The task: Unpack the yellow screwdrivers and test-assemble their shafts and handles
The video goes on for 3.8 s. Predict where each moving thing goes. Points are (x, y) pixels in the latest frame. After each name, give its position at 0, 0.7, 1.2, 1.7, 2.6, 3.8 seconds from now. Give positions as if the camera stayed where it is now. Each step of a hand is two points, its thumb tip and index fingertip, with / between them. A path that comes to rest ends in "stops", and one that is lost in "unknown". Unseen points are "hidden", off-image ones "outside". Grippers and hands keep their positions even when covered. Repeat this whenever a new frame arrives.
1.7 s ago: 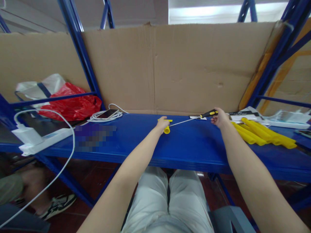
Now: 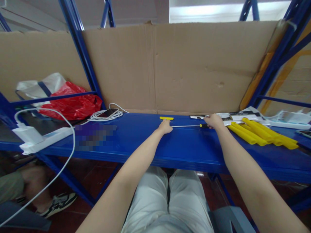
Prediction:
black and white packaging card: (197, 117) (197, 117) (197, 117) (194, 118) (183, 116) (181, 111)
left hand: (170, 128)/(172, 122) (168, 123)/(171, 119) (169, 124)/(171, 122) (169, 125)/(171, 122) (177, 121)/(177, 122) unknown

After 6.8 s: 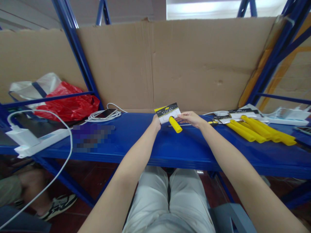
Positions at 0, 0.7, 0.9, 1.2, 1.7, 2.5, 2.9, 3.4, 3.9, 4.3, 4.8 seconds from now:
yellow T-shaped tool handle: hidden (182, 126) (182, 126) (182, 126) (185, 128) (187, 129) (202, 119) (219, 122) (233, 125) (247, 127) (247, 127)
black and white packaging card: (169, 113) (172, 108) (172, 108) (171, 110) (171, 112) (168, 116) (195, 98) (230, 115) (226, 114) (236, 114) (236, 114)
right hand: (176, 116)/(175, 117) (179, 111)/(178, 113) (179, 111)/(179, 113) (179, 111)/(179, 113) (179, 114)/(181, 111) (174, 122)/(171, 119) (195, 109)/(192, 105) (238, 119)/(233, 116) (226, 116)/(229, 114) (219, 115)/(216, 116) (218, 115)/(216, 115)

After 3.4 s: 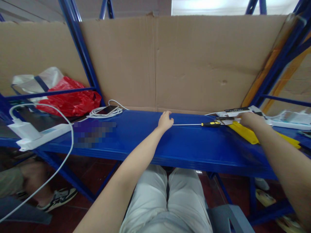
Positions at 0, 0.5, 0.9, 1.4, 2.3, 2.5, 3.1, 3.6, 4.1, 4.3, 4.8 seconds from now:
yellow T-shaped tool handle: (221, 123) (236, 126) (250, 129) (250, 129) (250, 129) (250, 129) (250, 129) (250, 129) (240, 123) stops
black and white packaging card: (232, 116) (229, 115) (239, 115) (239, 115) (239, 115) (239, 115) (239, 115) (239, 115) (231, 117) (230, 118) (228, 117)
left hand: (171, 119)/(173, 114) (172, 119)/(173, 116) (161, 116)/(160, 111) (132, 118)/(124, 112) (160, 107)/(163, 109) (164, 117)/(166, 119) (165, 117)/(167, 119) stops
right hand: (241, 120)/(235, 117) (229, 117)/(231, 115) (222, 116)/(219, 116) (221, 115)/(219, 116) (221, 117)/(218, 117) (219, 118)/(217, 118) (218, 119)/(215, 119) (222, 118)/(219, 117) (243, 120)/(251, 120) (236, 120)/(245, 119) (233, 123)/(242, 120)

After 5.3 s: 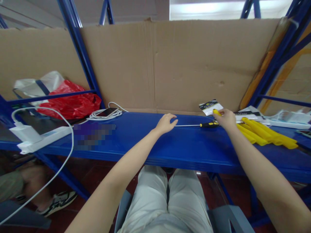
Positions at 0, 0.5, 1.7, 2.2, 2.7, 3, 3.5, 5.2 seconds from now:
yellow T-shaped tool handle: (218, 115) (186, 113) (182, 123) (174, 119) (162, 118) (164, 121) (165, 122) (168, 123)
black and white packaging card: (211, 107) (180, 107) (173, 113) (171, 116) (178, 118) (187, 114) (195, 117) (196, 116)
left hand: (176, 121)/(177, 119) (175, 112)/(177, 114) (169, 112)/(171, 112) (160, 110)/(163, 110) (159, 114)/(160, 112) (160, 115)/(160, 112) (163, 116)/(162, 112) (168, 114)/(164, 112)
right hand: (213, 113)/(216, 113) (184, 114)/(185, 113) (183, 117)/(181, 116) (179, 117)/(181, 118) (185, 111)/(185, 114) (196, 112)/(196, 111) (200, 120)/(199, 115) (191, 118)/(194, 119)

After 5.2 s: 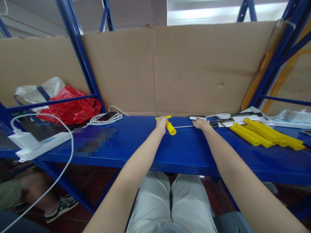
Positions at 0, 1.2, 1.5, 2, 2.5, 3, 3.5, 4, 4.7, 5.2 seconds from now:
black and yellow screwdriver: (192, 126) (192, 126) (203, 128) (203, 128) (206, 124) (207, 120) (207, 121) (208, 121) (207, 123) (207, 123)
yellow T-shaped tool handle: (170, 126) (168, 130) (167, 134) (164, 133) stops
left hand: (168, 117)/(165, 115) (171, 121)/(170, 119) (174, 123)/(174, 122) (167, 122)/(170, 122) (166, 123)/(168, 123) (168, 126)/(168, 124) stops
right hand: (193, 120)/(195, 121) (204, 120)/(202, 120) (208, 123)/(203, 125) (207, 129)/(204, 127) (210, 124)/(208, 120) stops

